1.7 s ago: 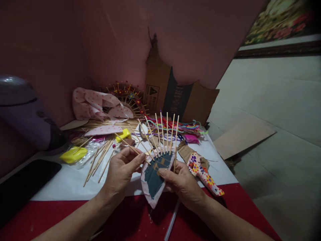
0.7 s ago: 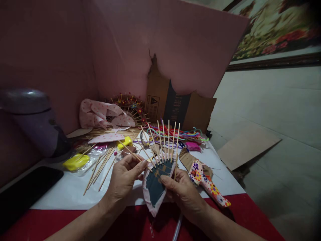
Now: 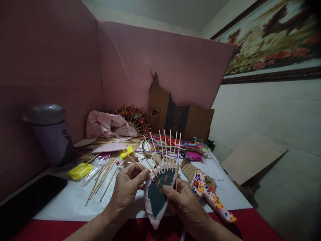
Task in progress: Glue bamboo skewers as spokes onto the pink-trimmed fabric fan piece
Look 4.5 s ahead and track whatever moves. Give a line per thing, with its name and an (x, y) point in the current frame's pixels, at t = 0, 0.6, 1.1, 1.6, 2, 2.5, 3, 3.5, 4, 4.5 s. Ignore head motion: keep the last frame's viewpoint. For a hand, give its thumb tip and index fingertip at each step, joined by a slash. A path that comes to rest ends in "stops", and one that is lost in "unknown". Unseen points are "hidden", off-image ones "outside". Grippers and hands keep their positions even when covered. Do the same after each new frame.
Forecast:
pink-trimmed fabric fan piece: (159, 195) (159, 195) (159, 194) (159, 196) (159, 195) (158, 194) (160, 191) (160, 189) (161, 189) (164, 185)
bamboo skewer: (137, 165) (138, 164) (138, 164) (138, 164) (138, 164) (137, 164) (140, 161) (140, 162) (140, 160) (145, 161)
left hand: (151, 170)/(147, 174) (151, 170)/(147, 174) (151, 170)/(147, 174) (151, 169)/(147, 174) (151, 170)/(147, 174) (152, 169)/(147, 174) (147, 165)/(150, 172) (155, 174)/(152, 182) (156, 175)/(155, 181) (163, 186)/(162, 182)
right hand: (164, 186)/(158, 181) (164, 186)/(159, 180) (164, 186)/(159, 182) (164, 186)/(158, 182) (164, 186)/(157, 179) (164, 186)/(159, 182) (166, 182)/(166, 187) (165, 184)/(162, 181) (165, 184)/(161, 180) (168, 178)/(167, 180)

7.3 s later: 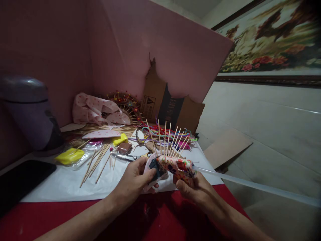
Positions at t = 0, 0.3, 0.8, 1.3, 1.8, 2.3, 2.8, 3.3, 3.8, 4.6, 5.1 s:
pink-trimmed fabric fan piece: (158, 169) (157, 169) (157, 167) (158, 167) (157, 167) (158, 167) (158, 165) (149, 157) (157, 162) (158, 167) (155, 153)
floral hot glue gun: (180, 168) (179, 168) (177, 170) (180, 166) (177, 165) (178, 164) (193, 157) (190, 163) stops
bamboo skewer: (151, 137) (152, 137) (152, 136) (152, 136) (153, 135) (153, 135) (149, 137) (136, 132) (147, 133) (158, 136) (139, 133)
bamboo skewer: hidden hidden hidden hidden hidden hidden hidden hidden (207, 150) (158, 148) (149, 155)
left hand: (159, 167)/(159, 167) (159, 167)/(159, 167) (160, 170)/(159, 166) (160, 171)/(159, 168) (159, 172)/(160, 168) (159, 172)/(159, 168) (158, 169)/(156, 164) (150, 159)/(147, 158) (155, 164)/(154, 162) (156, 163)/(158, 161) (148, 154)/(145, 140)
right hand: (175, 180)/(172, 185) (175, 180)/(175, 187) (172, 182)/(173, 192) (175, 177)/(175, 184) (176, 180)/(174, 187) (175, 177)/(171, 183) (186, 168)/(178, 167) (192, 169)/(190, 166) (204, 148)/(197, 157) (160, 151)/(161, 155) (156, 161)/(155, 165)

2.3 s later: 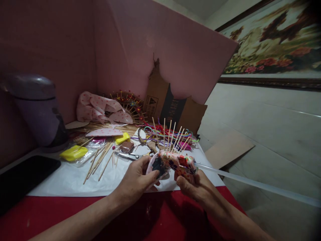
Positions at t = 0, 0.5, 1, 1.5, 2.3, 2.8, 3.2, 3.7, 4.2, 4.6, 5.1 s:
pink-trimmed fabric fan piece: (160, 166) (161, 164) (151, 156) (159, 161) (161, 166) (157, 152) (152, 147) (165, 146) (161, 158) (160, 162) (160, 164)
floral hot glue gun: (181, 164) (195, 158) (191, 163) stops
bamboo skewer: (156, 135) (152, 137) (140, 131) (151, 132) (161, 135) (142, 132) (134, 123) (153, 124) (149, 137) (148, 140) (148, 141)
bamboo skewer: hidden hidden hidden (210, 150) (161, 148) (152, 154) (137, 151) (130, 136) (135, 143) (137, 145) (137, 146)
left hand: (162, 171)/(162, 168) (161, 168)/(159, 164) (153, 158)/(150, 157) (158, 163)/(157, 161) (159, 162)/(160, 160) (151, 153)/(148, 139) (150, 150)/(154, 148) (136, 136)/(139, 141) (140, 140)/(139, 140) (141, 140)/(140, 142) (143, 144)/(140, 142)
right hand: (178, 176)/(174, 182) (188, 168)/(180, 167) (193, 169)/(191, 167) (207, 148)/(200, 157) (163, 150)/(164, 154) (158, 160)/(157, 164) (163, 143)/(159, 154) (171, 140)/(168, 147) (165, 153)/(162, 161) (164, 155)/(160, 162) (163, 156)/(160, 164)

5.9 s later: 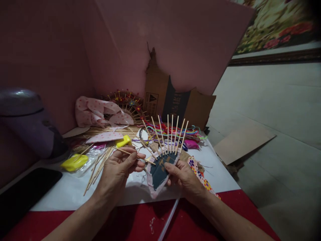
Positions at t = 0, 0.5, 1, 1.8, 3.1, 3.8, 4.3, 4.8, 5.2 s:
left hand: (139, 153)/(134, 152) (139, 153)/(133, 153) (138, 152)/(132, 154) (135, 152)/(131, 155) (135, 151)/(139, 151) (146, 159)/(141, 158) (146, 159)/(140, 159) (147, 160)/(140, 160) (148, 162)/(142, 161)
right hand: (165, 164)/(162, 172) (164, 165)/(162, 172) (164, 166)/(162, 172) (164, 168)/(163, 175) (164, 165)/(162, 171) (163, 165)/(159, 172) (164, 165)/(161, 173) (158, 169)/(155, 162) (158, 167)/(157, 161)

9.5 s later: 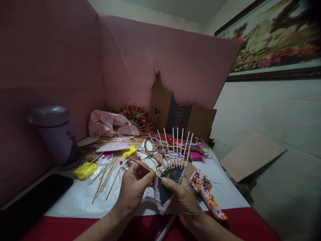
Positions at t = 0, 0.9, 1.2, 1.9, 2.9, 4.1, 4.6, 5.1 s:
pink-trimmed fabric fan piece: (167, 185) (168, 186) (168, 186) (168, 186) (168, 185) (177, 178) (180, 172) (184, 172)
bamboo skewer: (151, 160) (152, 159) (152, 160) (152, 160) (154, 158) (163, 147) (168, 144) (175, 139)
bamboo skewer: (143, 166) (144, 165) (144, 165) (144, 166) (144, 164) (157, 155) (161, 150) (168, 145)
left hand: (158, 171)/(150, 171) (157, 170)/(150, 171) (158, 171)/(150, 169) (158, 172)/(150, 171) (161, 175)/(159, 176) (145, 165)/(148, 167) (156, 172)/(155, 180) (155, 170)/(152, 178)
right hand: (164, 178)/(163, 173) (164, 178)/(163, 173) (164, 178)/(161, 172) (164, 178)/(162, 173) (171, 170)/(164, 170) (179, 166)/(177, 168) (183, 165)/(184, 170) (190, 163)/(190, 169)

